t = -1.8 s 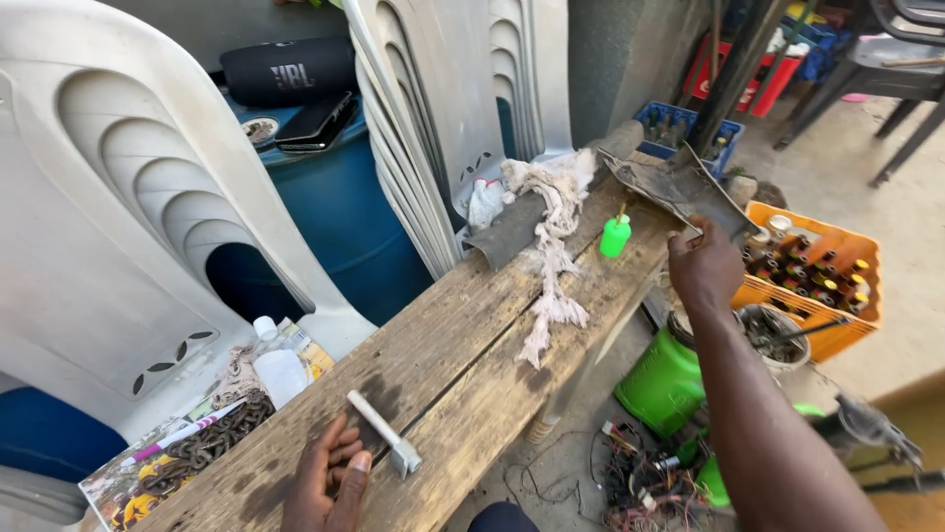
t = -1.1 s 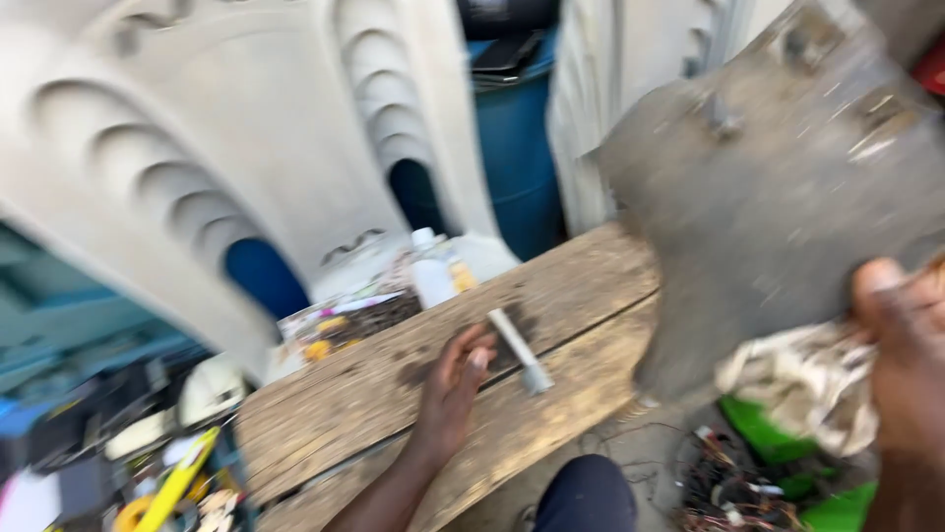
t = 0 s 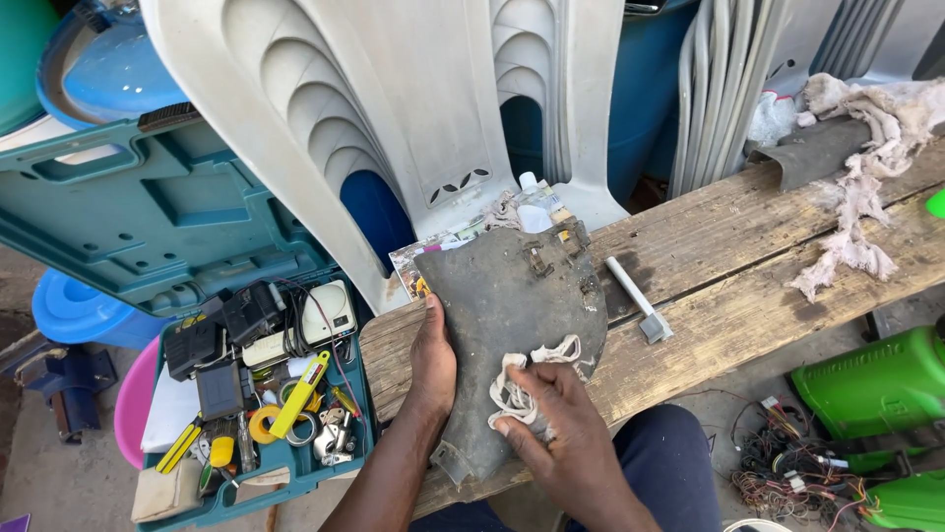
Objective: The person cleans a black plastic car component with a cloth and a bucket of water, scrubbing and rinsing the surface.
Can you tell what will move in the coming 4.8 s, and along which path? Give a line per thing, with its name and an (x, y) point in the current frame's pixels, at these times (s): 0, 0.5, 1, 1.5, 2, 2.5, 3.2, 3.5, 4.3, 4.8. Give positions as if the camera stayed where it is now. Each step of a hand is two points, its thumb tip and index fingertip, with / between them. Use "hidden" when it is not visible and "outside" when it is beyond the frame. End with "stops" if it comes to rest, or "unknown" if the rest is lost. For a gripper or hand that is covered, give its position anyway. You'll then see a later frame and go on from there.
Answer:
black plastic car panel: (509, 325) (492, 343) (496, 348) (495, 347) (495, 344) (508, 313) (496, 345) (501, 321) (502, 298) (512, 288)
small stringy white cloth: (524, 387) (538, 349) (585, 293) (569, 277) (596, 343) (467, 363) (566, 287) (460, 410) (450, 342) (448, 332)
left hand: (430, 297)/(453, 292) (421, 306)/(448, 297) (422, 308)/(447, 291) (420, 308)/(445, 291) (419, 310)/(439, 290) (418, 305)/(447, 294) (410, 294)/(448, 303) (417, 294)/(446, 291) (417, 298)/(468, 304) (394, 307)/(455, 284)
right hand: (499, 424)/(509, 368) (535, 358)/(534, 335) (581, 295)/(597, 277) (576, 280)/(586, 265) (603, 353)/(585, 321) (491, 386)/(475, 365) (555, 294)/(573, 285) (501, 401)/(514, 386) (464, 362)/(472, 345) (464, 342)/(483, 340)

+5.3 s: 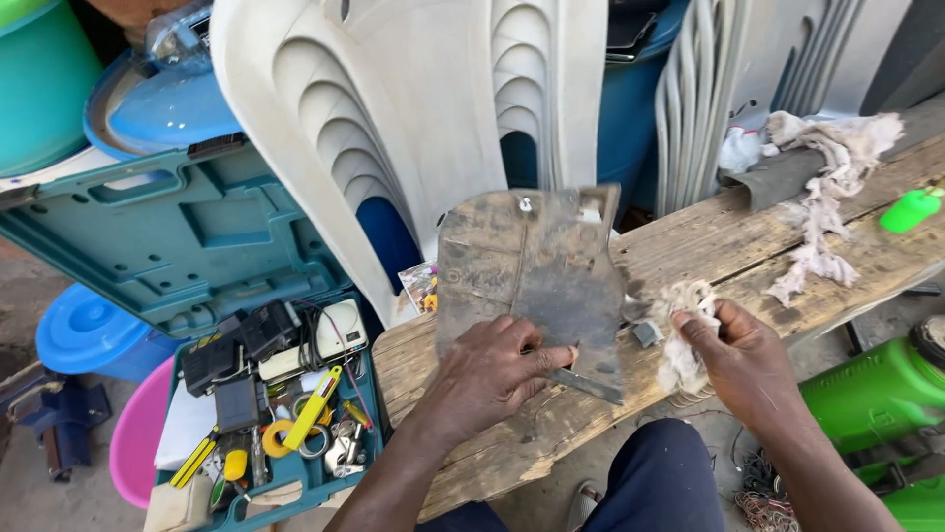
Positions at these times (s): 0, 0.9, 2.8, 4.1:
black plastic car panel: (529, 284) (555, 306) (920, 278) outside
small stringy white cloth: (682, 334) (693, 264) stops
long tattered pinkish rag: (830, 189) (830, 189) outside outside
left hand: (544, 385)/(572, 358) (566, 398)/(586, 372) (907, 386)/(873, 312) (793, 479)/(783, 471)
right hand: (679, 315)/(693, 345) (803, 317)/(803, 319) outside outside

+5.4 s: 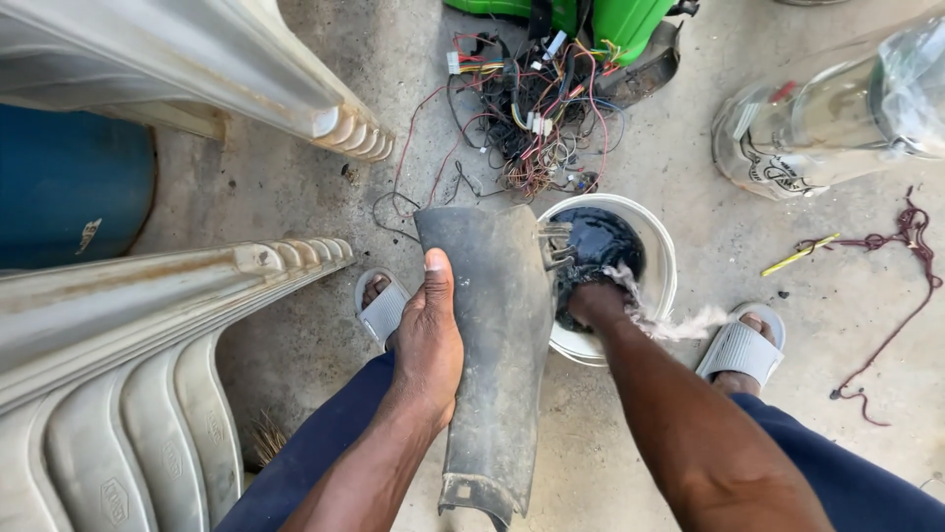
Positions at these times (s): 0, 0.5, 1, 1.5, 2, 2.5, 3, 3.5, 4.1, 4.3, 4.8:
black plastic car panel: (495, 347) (536, 297) (532, 318) (535, 341) (544, 301) (562, 309) (568, 284) (563, 247) (563, 290) (566, 294) (555, 368)
long tattered pinkish rag: (650, 307) (598, 291) (598, 248) (592, 282) (607, 271) (601, 294) (596, 268) (575, 276) (585, 247) (594, 242) (615, 292)
left hand: (441, 235)/(446, 250) (480, 233)/(490, 250) (498, 275)/(497, 297) (510, 270)/(518, 302) (515, 230)/(493, 266) (583, 271)/(503, 248) (562, 263)/(522, 249) (553, 243)/(544, 243) (580, 230)/(544, 229) (563, 236)/(558, 232) (591, 289)/(565, 255)
right hand: (575, 295)/(579, 299) (599, 274)/(593, 280) (606, 245)/(624, 237) (591, 285)/(589, 290) (607, 268)/(617, 264) (606, 302)/(609, 291) (585, 268)/(599, 256) (569, 305)/(577, 288) (585, 248)/(596, 254) (601, 242)/(614, 234) (604, 276)/(609, 258)

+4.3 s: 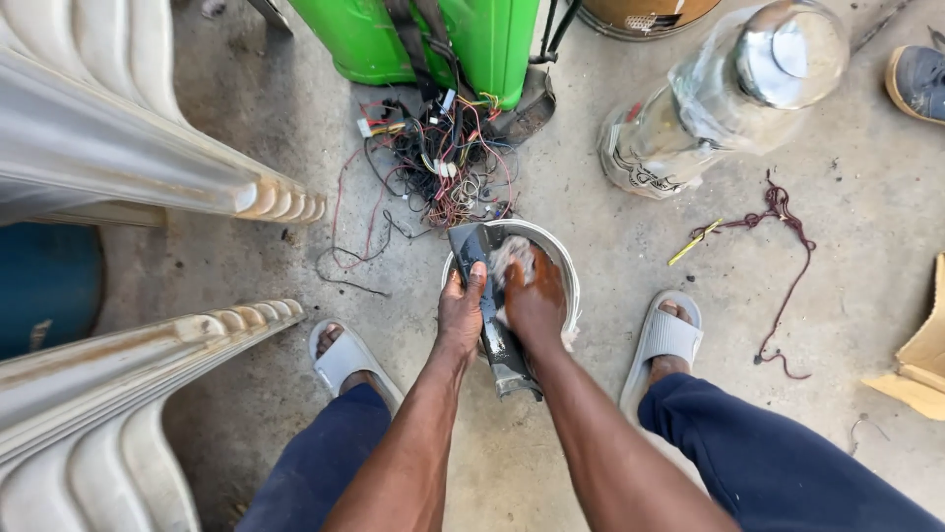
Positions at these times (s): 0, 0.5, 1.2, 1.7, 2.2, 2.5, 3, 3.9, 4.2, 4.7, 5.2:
black plastic car panel: (495, 313) (474, 378) (476, 380) (460, 377) (455, 391) (482, 377) (485, 439) (504, 290) (505, 286) (490, 291) (467, 290)
long tattered pinkish rag: (512, 263) (520, 303) (521, 274) (549, 283) (527, 297) (541, 290) (465, 302) (497, 353) (474, 372) (491, 334) (517, 307)
left hand: (481, 263)/(480, 260) (488, 303)/(468, 279) (476, 290)/(468, 283) (429, 271)/(431, 273) (432, 274)/(445, 283) (449, 267)/(457, 281) (447, 261)/(474, 282) (453, 224)/(496, 250) (504, 296)/(512, 311) (484, 269)/(473, 307) (446, 256)/(471, 281)
right hand: (516, 263)/(530, 254) (508, 291)/(510, 275) (510, 246)/(511, 258) (575, 263)/(554, 254) (523, 286)/(518, 254) (546, 287)/(558, 278) (466, 320)/(462, 295) (495, 413)/(492, 353) (483, 408)/(464, 370) (481, 343)/(497, 326) (510, 318)/(541, 313)

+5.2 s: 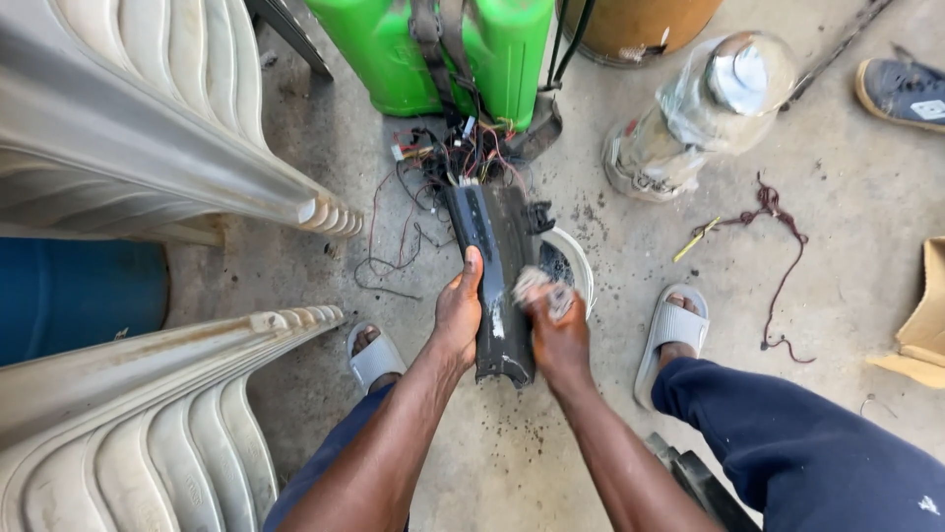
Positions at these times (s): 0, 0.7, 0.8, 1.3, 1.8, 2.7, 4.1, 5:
black plastic car panel: (499, 278) (511, 281) (506, 284) (471, 303) (475, 310) (501, 305) (529, 340) (538, 345)
long tattered pinkish rag: (542, 291) (590, 305) (581, 313) (547, 298) (541, 295) (577, 320) (529, 261) (521, 297)
left hand: (482, 248)/(501, 271) (453, 257)/(482, 267) (456, 259)/(486, 278) (477, 290)/(451, 269) (492, 310)/(474, 278) (482, 284)/(430, 275) (485, 312)/(480, 314) (496, 292)/(494, 301)
right hand: (537, 299)/(563, 297) (580, 283)/(594, 287) (572, 281)/(572, 283) (543, 292)/(548, 285) (523, 296)/(536, 285) (571, 293)/(562, 286) (529, 274)/(537, 256) (512, 310)/(522, 308)

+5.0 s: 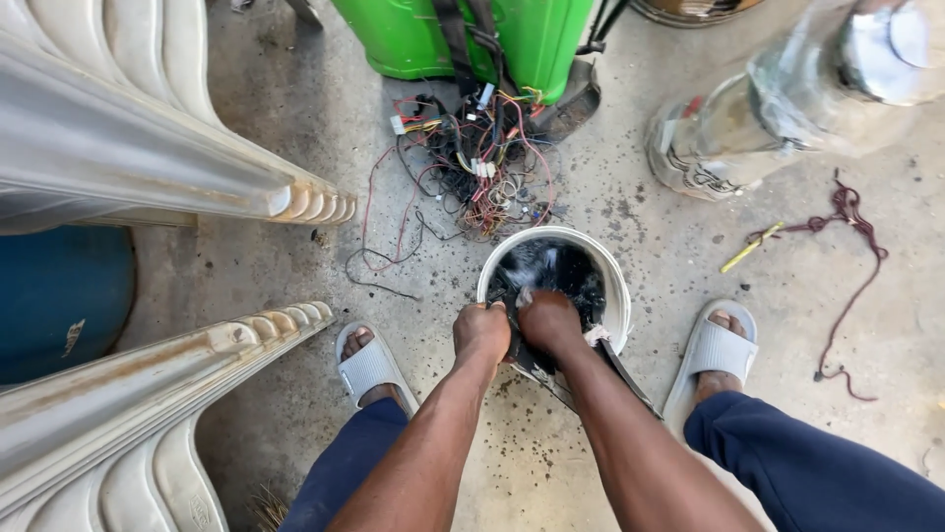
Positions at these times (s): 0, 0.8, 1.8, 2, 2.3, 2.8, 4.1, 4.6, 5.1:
black plastic car panel: (554, 372) (584, 341) (543, 359) (549, 362) (542, 352) (556, 355) (567, 344) (545, 342) (553, 366)
long tattered pinkish rag: (532, 300) (520, 279) (584, 322) (583, 321) (541, 333) hidden hidden (550, 333) (540, 287)
left hand: (506, 307)/(502, 314) (464, 285)/(496, 300) (516, 271)/(499, 287) (519, 266)/(505, 284) (522, 265)/(512, 276) (522, 262)/(510, 277) (525, 263)/(514, 270) (531, 260)/(517, 265) (516, 261)/(520, 269)
right hand: (521, 315)/(532, 313) (518, 284)/(519, 272) (532, 293)/(538, 296) (520, 302)/(529, 309) (545, 352)/(546, 340) (531, 304)/(532, 294) (569, 332)/(569, 318) (546, 348)/(554, 324) (536, 287)/(543, 270)

